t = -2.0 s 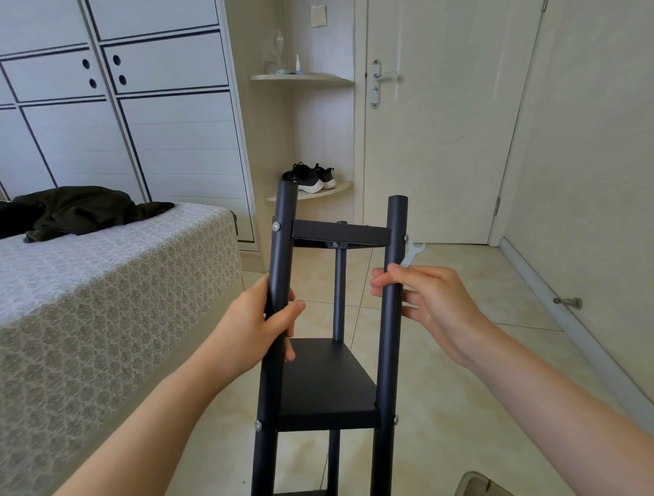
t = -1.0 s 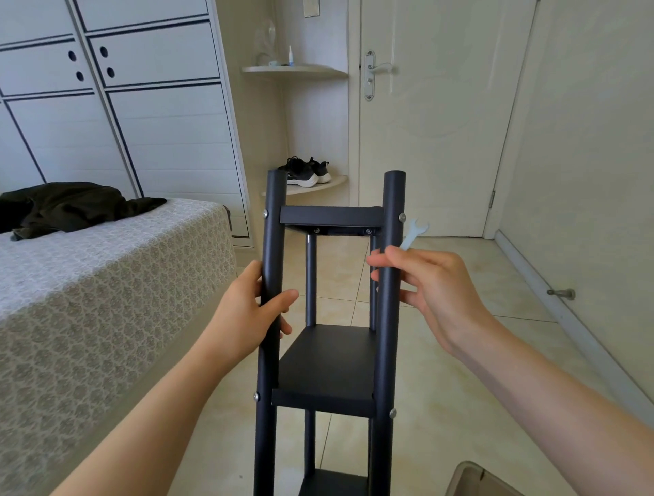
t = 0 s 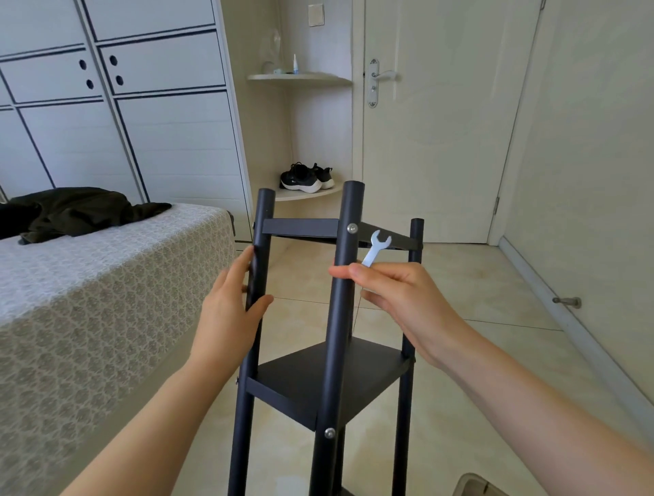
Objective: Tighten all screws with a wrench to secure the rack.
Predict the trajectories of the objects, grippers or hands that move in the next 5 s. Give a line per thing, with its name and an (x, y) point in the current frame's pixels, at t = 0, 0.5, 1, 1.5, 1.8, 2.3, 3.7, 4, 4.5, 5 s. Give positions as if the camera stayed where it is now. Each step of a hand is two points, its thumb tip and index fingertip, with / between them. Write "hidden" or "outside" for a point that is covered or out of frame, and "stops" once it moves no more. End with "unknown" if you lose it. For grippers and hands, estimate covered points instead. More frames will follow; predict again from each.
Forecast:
black three-tier rack: (329, 378) (330, 370) (321, 373) (320, 373) (318, 373) (316, 375) (311, 376) (309, 375) (309, 376) (304, 375)
small silver wrench: (372, 253) (343, 254) (347, 274) (322, 257) (312, 256) (305, 256) (308, 266) (306, 264) (306, 258) (296, 252)
left hand: (269, 293)/(250, 242) (308, 293)/(320, 294) (294, 297)/(302, 307) (303, 294)/(303, 307) (295, 292)/(292, 307) (289, 294)/(285, 314) (280, 290)/(276, 310) (280, 290)/(276, 312) (289, 294)/(285, 307) (281, 294)/(278, 308)
right hand: (349, 267)/(330, 268) (317, 265)/(298, 272) (344, 283)/(347, 313) (322, 267)/(321, 291) (308, 267)/(305, 289) (294, 266)/(291, 279) (298, 279)/(311, 306) (293, 274)/(295, 303) (293, 265)/(292, 287) (285, 256)/(283, 282)

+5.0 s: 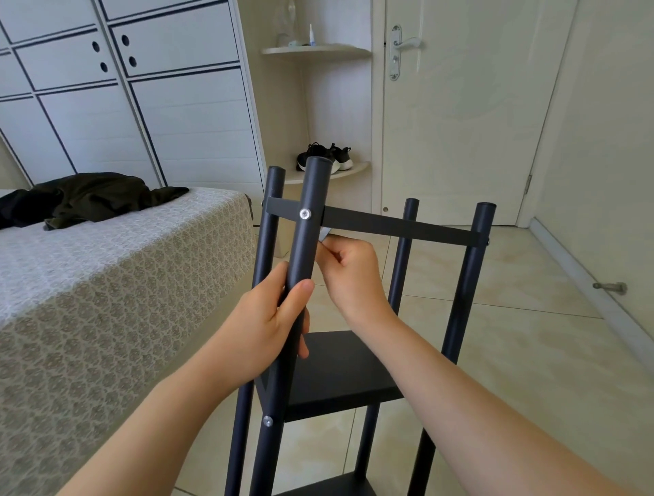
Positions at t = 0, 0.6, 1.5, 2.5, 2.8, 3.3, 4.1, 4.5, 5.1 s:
black three-tier rack: (337, 371) (325, 373) (335, 369) (336, 371) (334, 373) (329, 370) (363, 364) (370, 365) (353, 373)
small silver wrench: (324, 234) (313, 232) (335, 252) (323, 239) (309, 236) (307, 234) (421, 247) (404, 218) (375, 224)
left hand: (310, 281)/(306, 296) (301, 279)/(293, 299) (301, 276)/(295, 295) (307, 283)/(300, 298) (302, 281)/(294, 298) (299, 281)/(291, 300) (340, 270)/(333, 280) (378, 293)/(364, 279) (367, 327)/(349, 313)
right hand: (311, 238)/(310, 267) (303, 237)/(299, 264) (331, 264)/(345, 293) (316, 246)/(313, 274) (301, 244)/(298, 269) (302, 236)/(305, 270) (404, 262)/(390, 283) (380, 234)/(357, 250) (353, 244)/(328, 244)

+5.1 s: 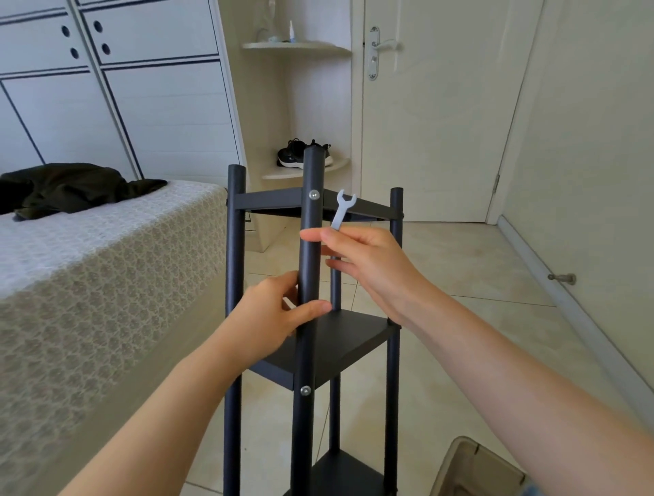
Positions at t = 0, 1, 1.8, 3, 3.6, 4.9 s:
black three-tier rack: (320, 343) (317, 345) (314, 325) (304, 325) (309, 325) (318, 326)
small silver wrench: (340, 213) (346, 220) (363, 340) (283, 359) (275, 357) (282, 351)
left hand: (333, 303)/(319, 292) (312, 398)/(309, 384) (298, 391)/(284, 338) (267, 396)/(254, 352) (263, 394)/(253, 348) (269, 394)/(261, 350)
right hand: (321, 231)/(300, 231) (325, 242)/(304, 239) (358, 351)/(346, 376) (281, 369)/(266, 387) (270, 363)/(261, 388) (275, 359)/(266, 375)

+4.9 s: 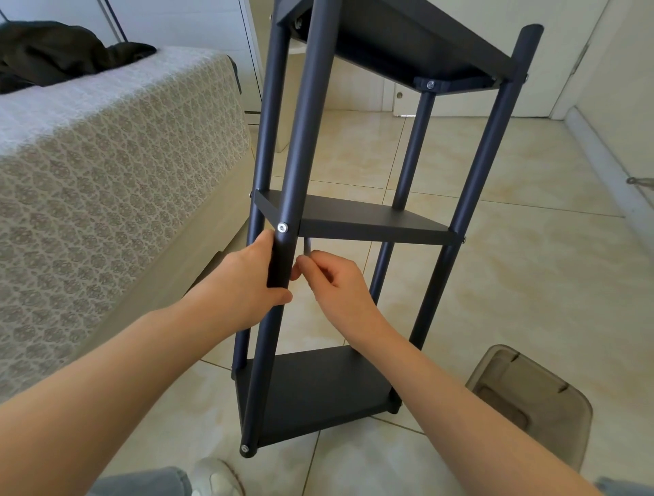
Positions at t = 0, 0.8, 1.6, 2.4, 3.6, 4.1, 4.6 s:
small silver wrench: (308, 248) (306, 240) (308, 255) (302, 241) (303, 252) (299, 253) (294, 237)
right hand: (299, 256)/(288, 274) (294, 242)/(293, 257) (298, 262)/(304, 290) (291, 251)/(291, 264) (294, 262)/(301, 290) (291, 263)/(290, 281) (286, 243)/(283, 261)

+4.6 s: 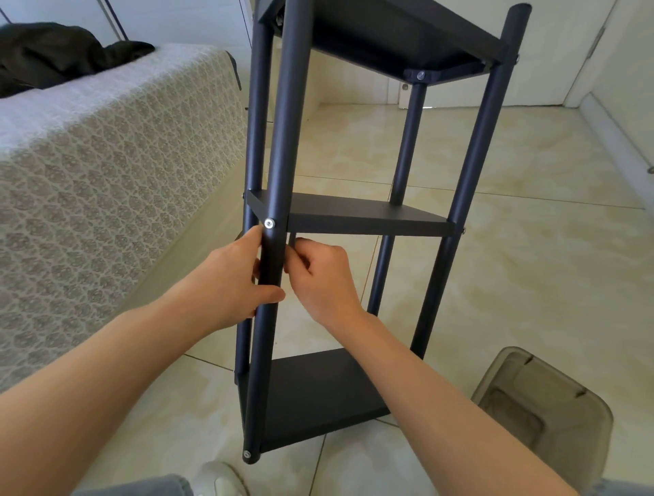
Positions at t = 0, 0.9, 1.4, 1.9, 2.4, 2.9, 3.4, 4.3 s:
black three-tier rack: (345, 215) (357, 214) (375, 216) (386, 226) (361, 221) (350, 224) (371, 227) (341, 236)
small silver wrench: (292, 239) (328, 265) (478, 263) (529, 203) (513, 183) (515, 138) (514, 129) (421, 136)
left hand: (284, 292)/(277, 240) (289, 291)/(283, 232) (311, 290)/(305, 227) (301, 294)/(295, 232) (259, 272)/(250, 233) (254, 270)/(244, 234) (275, 261)/(267, 244) (346, 326)/(337, 307)
right hand: (285, 246)/(282, 265) (314, 274)/(313, 280) (465, 282)/(478, 310) (494, 225)/(485, 236) (472, 203)/(456, 213) (468, 168)/(441, 181) (474, 156)/(454, 187) (373, 168)/(371, 189)

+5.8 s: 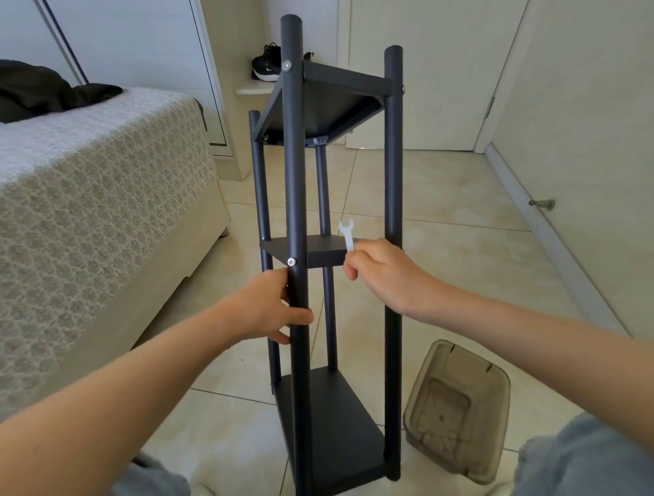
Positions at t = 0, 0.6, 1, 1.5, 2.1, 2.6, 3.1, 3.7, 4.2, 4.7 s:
black three-tier rack: (322, 250) (336, 248) (333, 248) (331, 249) (330, 247) (324, 245) stops
small silver wrench: (349, 239) (340, 282) (327, 275) (317, 274) (312, 264) (308, 262) (317, 268) (310, 264) (301, 260) (310, 273)
left hand: (313, 317)/(307, 286) (324, 308)/(319, 279) (320, 309)/(313, 279) (313, 312)/(308, 280) (314, 307)/(310, 278) (309, 305)/(303, 278) stops
right hand: (347, 254)/(351, 280) (341, 288)/(344, 318) (329, 282)/(324, 307) (315, 284)/(310, 298) (310, 273)/(305, 284) (306, 269)/(299, 279) (313, 277)/(312, 301) (308, 273)/(305, 288) (298, 264)/(297, 274) (304, 286)/(304, 300)

